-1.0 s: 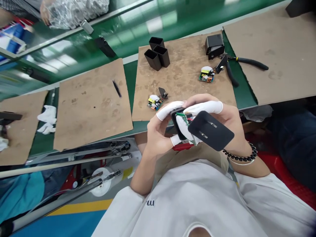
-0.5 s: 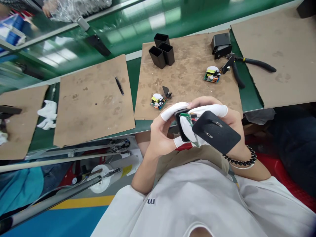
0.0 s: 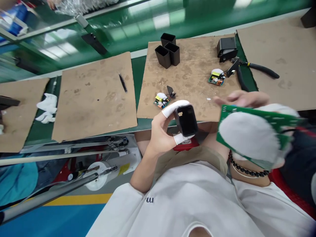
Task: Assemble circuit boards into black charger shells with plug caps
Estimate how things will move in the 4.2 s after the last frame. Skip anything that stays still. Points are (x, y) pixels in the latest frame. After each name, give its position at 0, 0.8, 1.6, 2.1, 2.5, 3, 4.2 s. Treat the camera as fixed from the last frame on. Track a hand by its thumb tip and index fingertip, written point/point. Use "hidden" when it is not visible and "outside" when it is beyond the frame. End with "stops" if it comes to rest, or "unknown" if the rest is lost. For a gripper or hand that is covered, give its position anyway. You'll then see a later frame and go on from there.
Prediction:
black charger shell: (186, 120) (182, 129) (182, 127) (185, 127) (182, 125) (184, 118) (194, 96)
circuit board with plug cap: (254, 135) (201, 133) (198, 130) (196, 131) (189, 128) (190, 112) hidden
left hand: (196, 139)/(189, 105) (200, 146)/(195, 110) (199, 143)/(193, 108) (194, 142)/(189, 109) (194, 143)/(187, 110) (192, 123)/(183, 103) (159, 121)/(152, 111)
right hand: (236, 124)/(222, 108) (200, 133)/(197, 120) (201, 133)/(196, 114) (199, 130)/(197, 118) (191, 132)/(188, 118) (199, 118)/(193, 109) (197, 101)/(195, 96)

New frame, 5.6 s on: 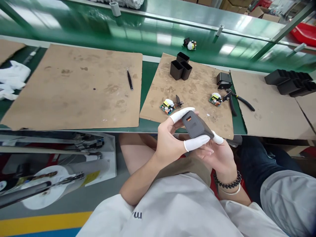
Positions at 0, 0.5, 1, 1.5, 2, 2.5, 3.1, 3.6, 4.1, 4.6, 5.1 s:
black charger shell: hidden hidden hidden (209, 108) (233, 75) (233, 81) hidden hidden hidden (222, 53) (207, 39)
circuit board with plug cap: (191, 45) (191, 45) (191, 45) (191, 45) (191, 45) (191, 45) (201, 94) (200, 98) stops
left hand: (209, 137)/(194, 110) (204, 147)/(196, 118) (194, 132)/(195, 117) (184, 128)/(187, 114) (145, 48)/(144, 44) (151, 32)/(144, 27) (192, 81)/(190, 80) (229, 145)/(225, 112) (198, 126)/(197, 138) (192, 116)/(189, 108) (186, 76)/(178, 63)
right hand: (206, 131)/(206, 140) (210, 139)/(204, 117) (196, 128)/(199, 117) (189, 127)/(191, 120) (202, 115)/(204, 109) (201, 117)/(202, 111) (235, 112)/(221, 112) (238, 128)/(240, 112) (218, 140)/(210, 130) (203, 76)/(202, 60) (202, 44)/(205, 36)

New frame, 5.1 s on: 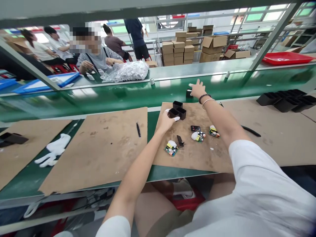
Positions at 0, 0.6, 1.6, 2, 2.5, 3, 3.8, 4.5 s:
black charger shell: (191, 93) (93, 110) stops
black charger shell: (173, 114) (182, 152) (195, 172) (198, 175) (199, 177) (201, 183) (211, 215) (211, 191)
circuit board with plug cap: (198, 136) (197, 137) (220, 185) (224, 193) (225, 195) (226, 203) (212, 199) (216, 184)
left hand: (182, 118)/(174, 109) (191, 161)/(180, 139) (211, 184)/(200, 154) (211, 189)/(201, 157) (213, 192)/(204, 159) (213, 197)/(203, 164) (204, 224)/(217, 201) (214, 208)/(215, 173)
right hand: (190, 93)/(191, 87) (199, 141)/(198, 133) (219, 205)/(210, 159) (222, 207)/(213, 167) (224, 207)/(213, 168) (220, 205)/(212, 177) (222, 188)/(208, 172) (226, 179)/(227, 169)

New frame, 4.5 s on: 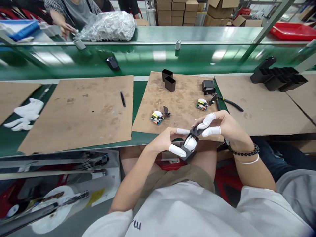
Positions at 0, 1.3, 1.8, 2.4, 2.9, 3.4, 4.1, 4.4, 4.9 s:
black charger shell: (188, 149) (181, 115) (185, 130) (182, 138) (167, 130) (187, 59) (166, 60) stops
circuit board with plug cap: (191, 141) hidden hidden hidden (178, 132) hidden hidden hidden hidden
black charger shell: (170, 84) (170, 84) (170, 84) (170, 84) (170, 84) (170, 84) (170, 83) (164, 126) (176, 126)
left hand: (187, 160)/(194, 137) (162, 141)/(158, 131) (192, 136)/(184, 120) (197, 144)/(185, 123) (168, 124)/(177, 128) (153, 121)/(152, 115) (155, 122)/(152, 114) (170, 129)/(157, 110) (187, 138)/(173, 111)
right hand: (200, 136)/(204, 130) (186, 124)/(187, 123) (191, 127)/(184, 128) (197, 130)/(191, 125) (182, 149)/(176, 121) (186, 60)/(189, 58) (171, 86)/(171, 80) (161, 133)/(163, 120) (201, 108)/(201, 100)

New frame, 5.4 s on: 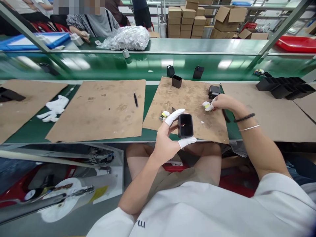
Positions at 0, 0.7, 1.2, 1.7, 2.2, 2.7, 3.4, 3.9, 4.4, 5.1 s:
black charger shell: (186, 126) (184, 128) (185, 132) (188, 135) (185, 132) (185, 132) (186, 134) (187, 133) (186, 133) (186, 135)
circuit board with plug cap: (208, 106) (200, 128) (199, 133) (206, 136) (201, 134) (201, 135) (202, 136) (203, 135) (200, 135) (195, 137)
left hand: (197, 139)/(184, 110) (199, 139)/(188, 113) (202, 141)/(193, 117) (205, 143)/(198, 120) (201, 142)/(194, 118) (200, 142)/(194, 118) (201, 141)/(194, 120) (202, 143)/(196, 120) (201, 143)/(196, 120) (202, 149)/(195, 122)
right hand: (204, 108)/(209, 105) (196, 143)/(206, 121) (197, 147)/(204, 125) (207, 152)/(215, 127) (198, 147)/(206, 127) (198, 148)/(207, 126) (199, 151)/(206, 128) (201, 149)/(208, 127) (199, 148)/(205, 127) (192, 152)/(200, 131)

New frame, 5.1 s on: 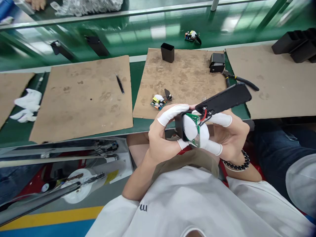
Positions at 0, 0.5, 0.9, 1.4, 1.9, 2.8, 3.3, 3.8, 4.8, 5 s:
black charger shell: (181, 126) (179, 124) (183, 113) (187, 111) (184, 111) (190, 106) (199, 101) (202, 102) (219, 112) (218, 115)
circuit board with plug cap: (193, 128) (184, 122) (188, 108) hidden hidden hidden hidden hidden hidden hidden
circuit board with plug cap: (191, 36) (191, 36) (191, 36) (191, 36) (191, 36) (191, 36) (191, 36) outside (177, 73) (177, 73)
left hand: (202, 141)/(191, 108) (187, 143)/(183, 114) (196, 117)/(184, 101) (192, 114)/(186, 100) (190, 111)/(184, 101) (184, 121)/(175, 104) (141, 51)/(133, 50) (137, 0)/(141, 25) (221, 128)/(220, 99) (220, 136)/(220, 109)
right hand: (189, 145)/(198, 121) (203, 108)/(199, 96) (201, 110)/(189, 104) (191, 104)/(191, 101) (187, 111)/(185, 106) (192, 113)/(194, 106) (201, 105)/(204, 97) (199, 106)/(200, 102) (219, 106)/(211, 104) (217, 109)/(216, 105)

